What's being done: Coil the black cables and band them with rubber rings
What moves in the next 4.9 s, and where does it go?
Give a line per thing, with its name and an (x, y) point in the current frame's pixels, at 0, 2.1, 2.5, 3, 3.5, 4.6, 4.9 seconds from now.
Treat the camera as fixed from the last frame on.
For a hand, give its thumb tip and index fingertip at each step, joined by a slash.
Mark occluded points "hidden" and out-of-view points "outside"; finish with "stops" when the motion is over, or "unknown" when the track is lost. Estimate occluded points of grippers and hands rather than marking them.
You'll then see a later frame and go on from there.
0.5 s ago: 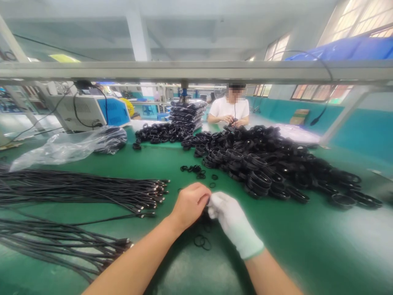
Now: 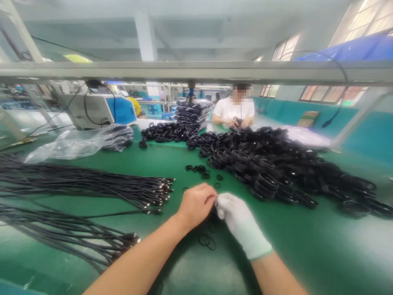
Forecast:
black cable: hidden (165, 224) (177, 244) (192, 212) (205, 257) (188, 269) (198, 240)
left hand: (213, 197)/(218, 201) (133, 210)/(143, 209) (172, 229)/(175, 237) (176, 207)/(181, 210) outside (184, 232)/(180, 234) (167, 233)/(172, 243)
right hand: (219, 198)/(219, 203) (171, 237)/(168, 231) (171, 260)/(148, 274) (214, 207)/(199, 213) (214, 193)/(202, 193) (186, 265)/(155, 265) (198, 224)/(182, 220)

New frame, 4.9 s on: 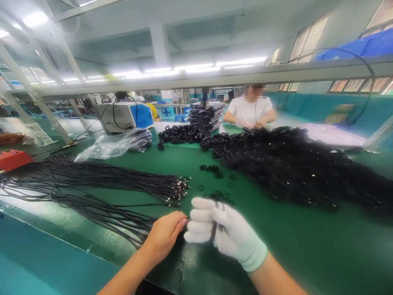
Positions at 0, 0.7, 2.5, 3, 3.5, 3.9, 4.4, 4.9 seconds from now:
black cable: (214, 227) (205, 235) (203, 224) (194, 255) (196, 249) (192, 241) (195, 251) (194, 268)
left hand: (187, 221)/(192, 230) (185, 220)/(190, 227) (192, 238)/(188, 248) (189, 228)/(185, 234) (185, 227)/(189, 231) (188, 243)/(189, 234) (190, 242)/(195, 237) (191, 247)/(204, 247)
right hand: (215, 211)/(201, 208) (207, 226)/(197, 224) (197, 215)/(191, 207) (186, 245)/(177, 249) unknown

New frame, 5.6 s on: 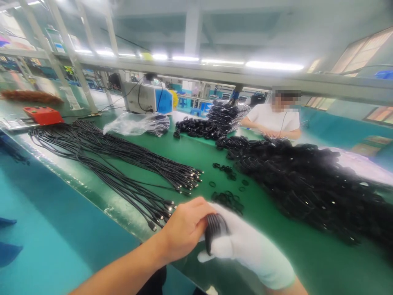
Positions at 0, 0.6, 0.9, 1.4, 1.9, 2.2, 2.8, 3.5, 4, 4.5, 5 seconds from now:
black cable: (214, 229) (212, 224) (213, 223) (211, 223) (214, 217) (216, 225) (217, 224) (241, 209) (234, 208) (238, 217) (220, 215)
black rubber ring: hidden hidden hidden hidden hidden hidden hidden (206, 196) (216, 213) (221, 227) (220, 214)
left hand: (205, 217)/(219, 220) (207, 209)/(211, 209) (204, 208)/(207, 212) (206, 215)/(208, 211) (208, 238)/(205, 238) (204, 212)/(210, 206) (207, 210)/(211, 208) (201, 201)/(202, 203) (219, 211)/(216, 214) (207, 229)/(211, 231) (211, 228)/(226, 203)
right hand: (206, 250)/(198, 212) (211, 224)/(200, 220) (209, 225)/(201, 220) (200, 236)/(197, 233) (208, 211)/(205, 215) (211, 224)/(202, 221) (210, 225)/(205, 222) (238, 202)/(229, 196) (225, 206)/(221, 199) (232, 236)/(221, 216) (211, 230)/(207, 203)

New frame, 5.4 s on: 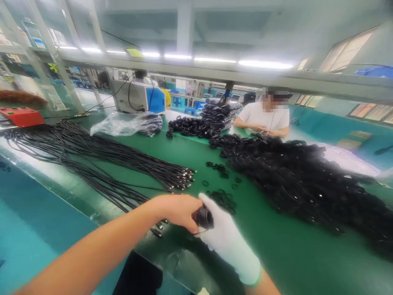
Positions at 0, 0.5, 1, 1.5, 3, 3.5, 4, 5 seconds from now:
black cable: (203, 218) (221, 219) (214, 219) (212, 214) (200, 217) (203, 213) (201, 209) hidden
black rubber ring: (200, 230) (218, 218) hidden hidden hidden hidden hidden hidden
left hand: (198, 235)/(199, 222) (208, 208)/(207, 204) (204, 205)/(219, 205) (203, 202)/(213, 199) (191, 204)/(202, 203) (195, 199)/(202, 192) (197, 194)/(201, 190) (185, 195)/(187, 193)
right hand: (200, 230)/(203, 194) (217, 235)/(210, 210) (218, 213)/(205, 221) (217, 201)/(197, 221) (200, 223)/(192, 203) (208, 205)/(196, 203) (202, 218)/(196, 205) unknown

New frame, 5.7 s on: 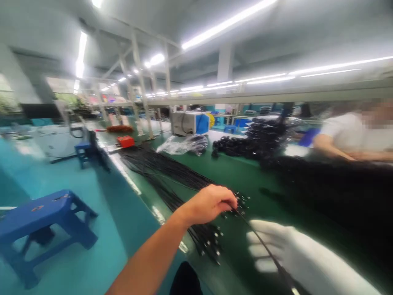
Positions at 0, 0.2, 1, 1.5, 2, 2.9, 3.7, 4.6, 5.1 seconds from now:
black cable: (255, 232) (276, 253) (291, 258) (294, 272) (319, 260) (292, 260) (284, 257) (278, 260) (280, 252)
left hand: (228, 206)/(234, 209) (261, 230)/(266, 234) (255, 259)/(255, 264) (280, 236)/(278, 239) unknown

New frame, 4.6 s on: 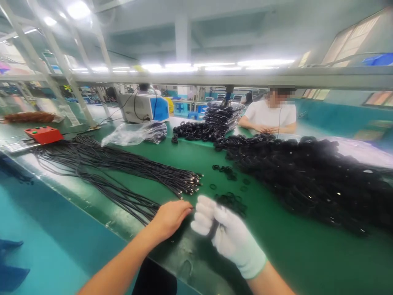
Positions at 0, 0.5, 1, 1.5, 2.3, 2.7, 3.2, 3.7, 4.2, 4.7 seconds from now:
black cable: (214, 225) (219, 217) (207, 244) (208, 241) (209, 241) (212, 246) (209, 258) (211, 231) (216, 229) (214, 231)
right hand: (215, 210)/(207, 204) (219, 202)/(211, 195) (203, 238)/(189, 237) (207, 237)/(194, 237) (206, 260)/(200, 274) (208, 265)/(203, 279) (229, 245)/(211, 250) (198, 259)/(192, 225) (210, 226)/(199, 221) (202, 241)/(198, 238)

